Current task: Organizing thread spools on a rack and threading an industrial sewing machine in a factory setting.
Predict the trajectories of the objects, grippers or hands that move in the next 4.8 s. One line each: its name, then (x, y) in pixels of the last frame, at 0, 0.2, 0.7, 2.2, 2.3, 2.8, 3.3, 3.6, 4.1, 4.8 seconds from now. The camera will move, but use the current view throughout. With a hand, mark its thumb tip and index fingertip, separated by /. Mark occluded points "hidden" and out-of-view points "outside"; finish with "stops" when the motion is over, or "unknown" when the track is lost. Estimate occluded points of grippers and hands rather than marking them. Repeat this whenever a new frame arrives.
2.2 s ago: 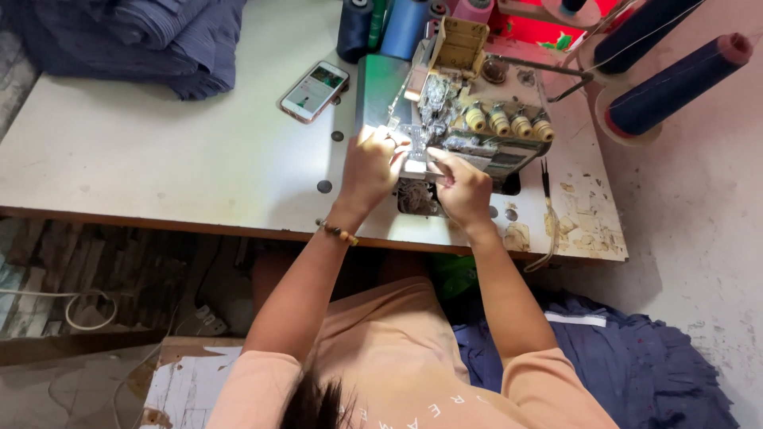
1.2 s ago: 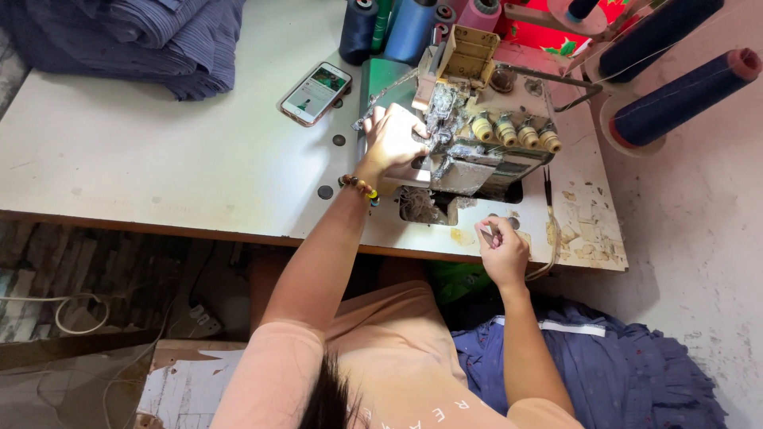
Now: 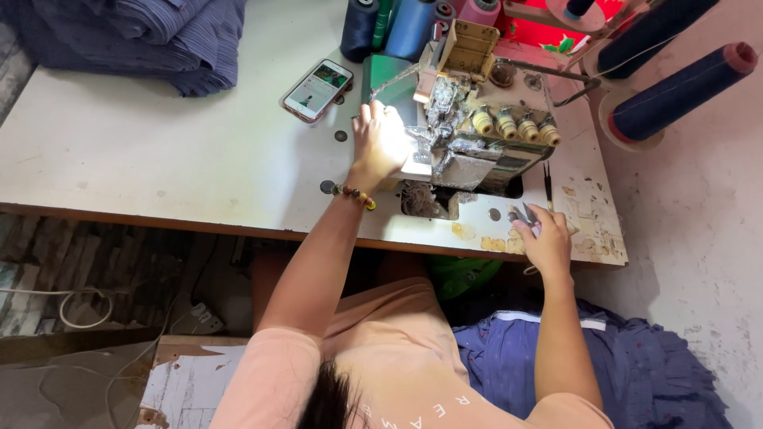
pink thread snips: (532, 223) (531, 221) (527, 219) (548, 234) stops
thin dark sewing thread: hidden hidden hidden hidden (371, 136) (271, 190) (183, 238) (250, 209) (358, 164) hidden
left hand: (391, 134)/(389, 119) (389, 137)/(385, 120) (418, 121)/(414, 129) (392, 137)/(390, 146) (357, 138)/(361, 138) unknown
right hand: (514, 223)/(530, 206) (512, 221)/(531, 201) (501, 220)/(518, 198) (550, 126)/(524, 109) (555, 127)/(524, 108) (550, 132)/(525, 114) (548, 132)/(529, 121) (546, 140)/(531, 125) (545, 145)/(535, 124) (547, 138)/(531, 119)

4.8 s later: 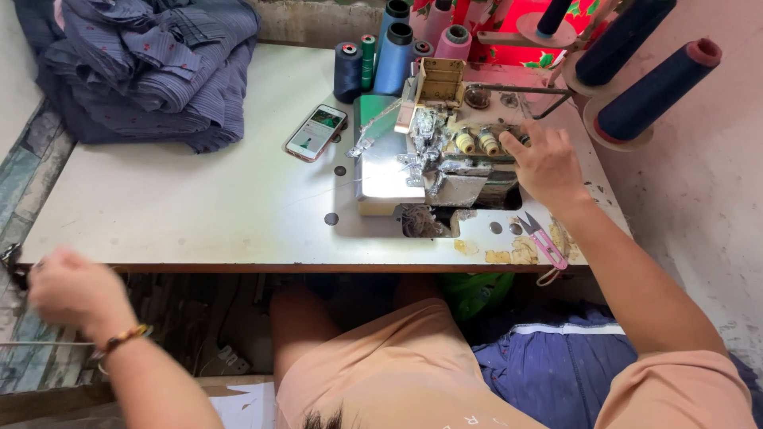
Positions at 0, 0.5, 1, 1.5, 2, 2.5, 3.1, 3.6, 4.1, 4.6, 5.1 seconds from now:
pink thread snips: (544, 242) (544, 242) (544, 242) (544, 242) (532, 232) (541, 230) (334, 232) (341, 321) (495, 243) (439, 267) (533, 233)
thin dark sewing thread: hidden hidden (280, 202) (281, 224) (350, 200) (316, 224) (320, 231) (271, 279) (430, 271) (419, 245) hidden
left hand: (58, 257)/(72, 266) (377, 201)/(349, 190) (218, 222)/(212, 259) (209, 222)/(209, 241) (351, 211)/(345, 212) (316, 231)/(317, 242) (320, 236)/(319, 248) (307, 316)/(319, 337) (410, 277)/(414, 296) (401, 223)/(424, 238) (470, 240)/(437, 242)
right hand: (525, 151)/(505, 136) (521, 158)/(507, 139) (524, 156)/(508, 138) (526, 152)/(508, 136) (526, 234)/(541, 231) (545, 222)/(548, 218) (335, 238)/(348, 233) (334, 357)/(328, 317) (472, 245)/(466, 253) (414, 255)/(414, 254) (516, 241)/(524, 216)

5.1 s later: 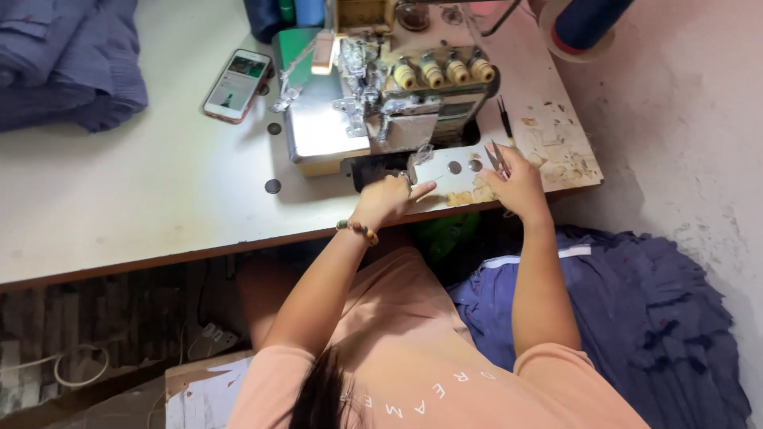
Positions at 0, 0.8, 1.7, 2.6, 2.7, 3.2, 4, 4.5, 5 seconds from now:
pink thread snips: (500, 164) (547, 167) stops
black tweezers with cord loop: (505, 122) (505, 122) (505, 122) (502, 115) (513, 113) (466, 157) (394, 124) (408, 140) (434, 167)
thin dark sewing thread: hidden hidden hidden hidden hidden hidden (303, 91) (307, 90) (362, 156)
left hand: (434, 182)/(400, 189) (380, 202)/(377, 196) (328, 117)/(313, 94) (355, 144)/(348, 147) (351, 147)/(346, 148) (355, 141)/(356, 138) (340, 140)/(330, 149) (341, 139)/(337, 142) (370, 180)/(371, 178)
right hand: (483, 175)/(488, 146) (418, 169)/(429, 152) (437, 175)/(446, 184) (507, 123)/(514, 125) (515, 122)/(523, 119) (457, 161)/(465, 133) (377, 118)/(387, 123) (401, 137)/(402, 138) (440, 168)/(432, 162)

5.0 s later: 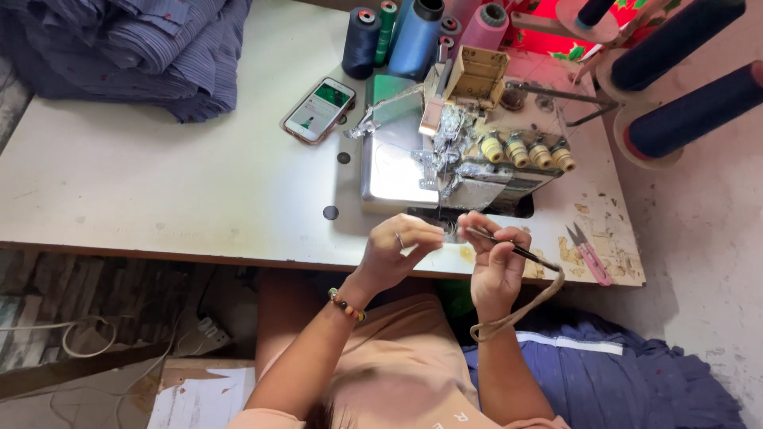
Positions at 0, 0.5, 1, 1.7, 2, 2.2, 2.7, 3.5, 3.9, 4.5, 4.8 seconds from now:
black tweezers with cord loop: (507, 244) (489, 284) (443, 279) (439, 272) (454, 255) (466, 239) (482, 228) (520, 260) (491, 277) (432, 283) (434, 283)
thin dark sewing thread: (441, 217) (439, 228) (430, 233) (427, 225) (427, 221) (428, 221) (432, 219) (436, 217) (429, 238) stops
left hand: (442, 241)/(445, 240) (419, 243)/(422, 249) (403, 235)/(410, 242) (405, 229)/(412, 235) (397, 210)/(395, 207) (399, 166)/(395, 177) (409, 154)/(405, 149) (438, 241)/(437, 245) (408, 255)/(407, 257) (400, 248)/(402, 252) (401, 248)/(405, 253)
right hand: (509, 246)/(501, 236) (481, 285)/(484, 250) (424, 275)/(438, 271) (420, 264)/(434, 271) (438, 245)/(450, 255) (446, 222)/(454, 231) (470, 216)/(480, 223) (504, 250)/(521, 255) (472, 268)/(486, 265) (417, 280)/(433, 285) (419, 277)/(434, 284)

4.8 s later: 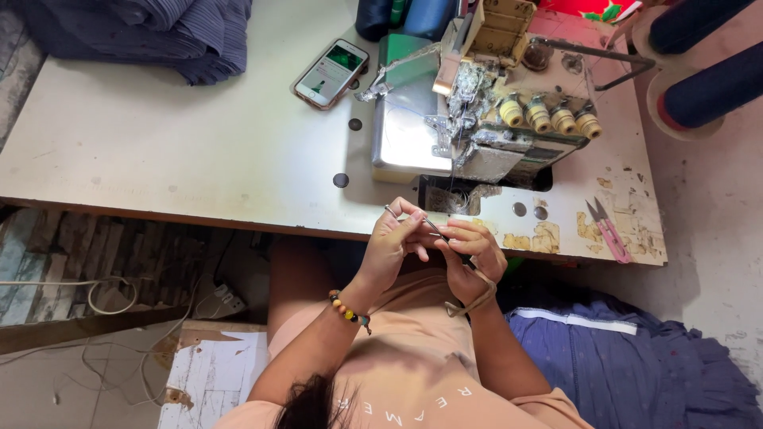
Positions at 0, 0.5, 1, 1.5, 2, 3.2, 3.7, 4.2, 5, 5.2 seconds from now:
black tweezers with cord loop: (451, 242) (474, 206) (464, 172) (461, 164) (476, 178) (464, 162) (464, 159) (476, 148) (466, 154) (456, 161)
left hand: (417, 212)/(421, 217) (415, 132)/(414, 123) (440, 117)/(444, 106) (442, 115)/(439, 106) (450, 123)/(449, 120) (429, 114)/(427, 97) (442, 115)/(442, 103) (439, 109)/(438, 93) (405, 81)/(413, 73) (416, 86)/(421, 82)
right hand: (435, 239)/(450, 247) (457, 192)/(464, 203) (455, 143)/(456, 158) (454, 135)/(453, 153) (468, 156)/(469, 170) (455, 132)/(455, 150) (454, 130)/(454, 147) (467, 128)/(475, 143) (453, 150)/(468, 153) (440, 148)/(454, 152)

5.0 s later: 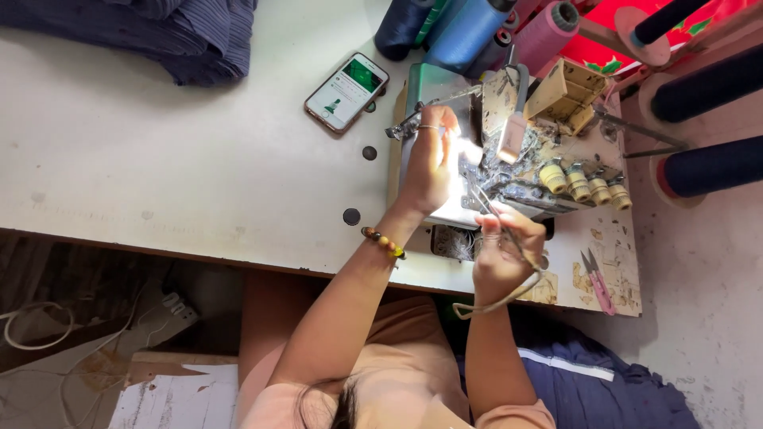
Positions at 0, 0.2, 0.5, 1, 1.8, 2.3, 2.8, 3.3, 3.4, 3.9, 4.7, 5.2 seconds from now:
black tweezers with cord loop: (503, 224) (492, 230) (500, 232) (480, 218) (475, 214) (476, 211) (473, 210) (475, 215) (476, 215) (506, 243) (479, 219) (476, 214)
left hand: (446, 136)/(456, 129) (460, 146)/(466, 142) (458, 157)/(461, 159) (454, 160)/(464, 164) (458, 159)/(465, 162) (461, 162)/(468, 166) (463, 161)/(471, 166) (462, 159)/(469, 165) (462, 159)/(470, 165) (463, 159)/(468, 166) (462, 163)/(469, 169) (473, 168)/(469, 169)
right hand: (491, 218)/(504, 222) (475, 213)/(490, 219) (479, 211)/(494, 213) (477, 198)/(477, 201) (476, 191)/(473, 195) (477, 189)/(476, 194) (476, 187)/(475, 192) (471, 192)/(470, 198) (472, 196)/(469, 201) (485, 232)/(497, 240) (472, 200)/(475, 201) (475, 190)/(475, 195)

